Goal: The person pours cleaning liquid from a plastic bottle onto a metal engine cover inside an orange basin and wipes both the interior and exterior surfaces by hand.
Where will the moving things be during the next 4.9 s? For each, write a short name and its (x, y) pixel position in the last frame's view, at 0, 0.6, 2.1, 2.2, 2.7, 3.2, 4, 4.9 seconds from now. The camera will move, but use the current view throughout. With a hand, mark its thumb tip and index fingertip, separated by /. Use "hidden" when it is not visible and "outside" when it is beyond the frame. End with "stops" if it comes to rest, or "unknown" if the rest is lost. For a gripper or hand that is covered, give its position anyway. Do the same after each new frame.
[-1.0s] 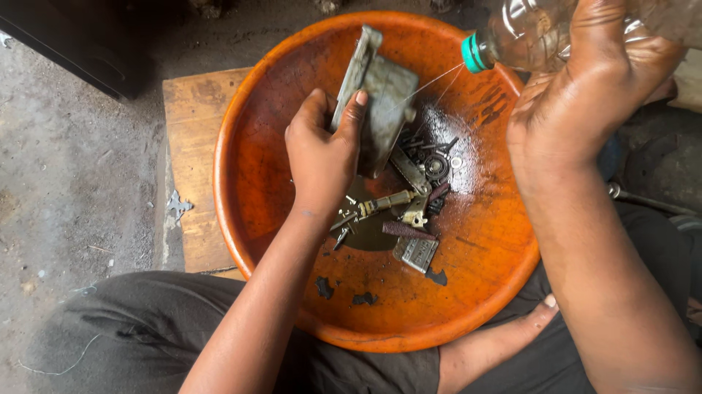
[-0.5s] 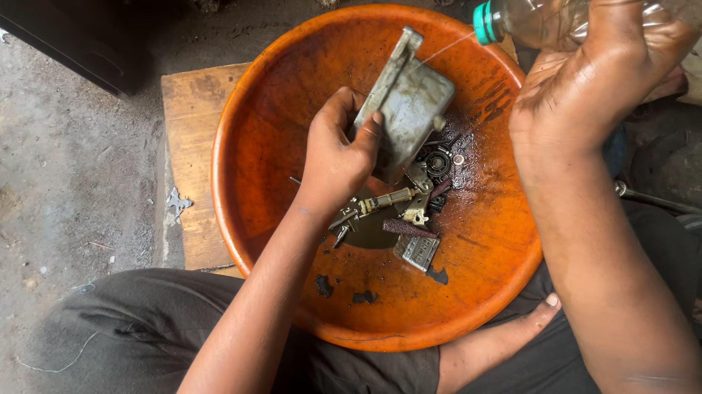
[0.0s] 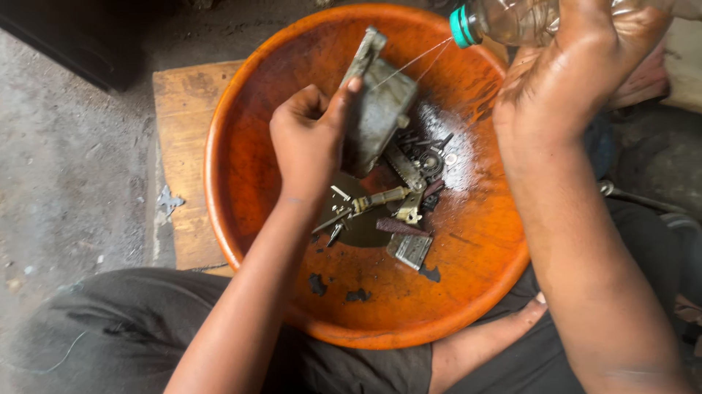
grey metal engine cover: (376, 103) (390, 96) (373, 90) (373, 86) (383, 84) (378, 77) (375, 107) (376, 117)
clear plastic bottle with teal cap: (570, 11) (557, 16) (556, 25) (559, 23) (558, 24) (570, 19) (575, 18) (570, 21)
left hand: (353, 88)/(331, 129) (352, 113)/(363, 108) (369, 103)/(338, 106) (369, 109)/(340, 101) (361, 86)/(342, 98) (357, 113)/(347, 86) (360, 96)/(350, 93) (365, 132)/(375, 90)
right hand: outside/(589, 7) outside outside/(560, 28) outside/(561, 16) outside/(559, 31) outside/(576, 32) outside/(595, 15) outside

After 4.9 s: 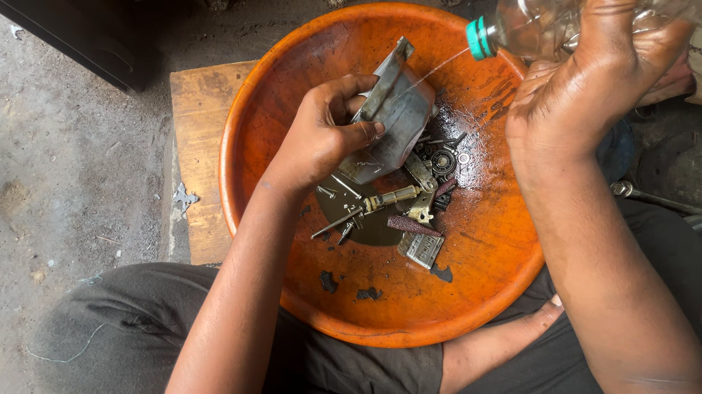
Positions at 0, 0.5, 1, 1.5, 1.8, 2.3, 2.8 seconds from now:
clear plastic bottle with teal cap: (592, 17) (593, 18) (510, 4) (573, 48) (571, 53) stops
left hand: (378, 132)/(389, 89) (377, 128)/(383, 84) (379, 129)/(385, 88) (384, 129)/(388, 88) (383, 117)/(381, 96) (347, 95)/(367, 89) (356, 74)/(355, 105)
right hand: outside outside (514, 0)/(475, 4) (457, 40)/(436, 36) (469, 39)/(438, 35) (491, 29)/(443, 28) (495, 31)/(450, 24)

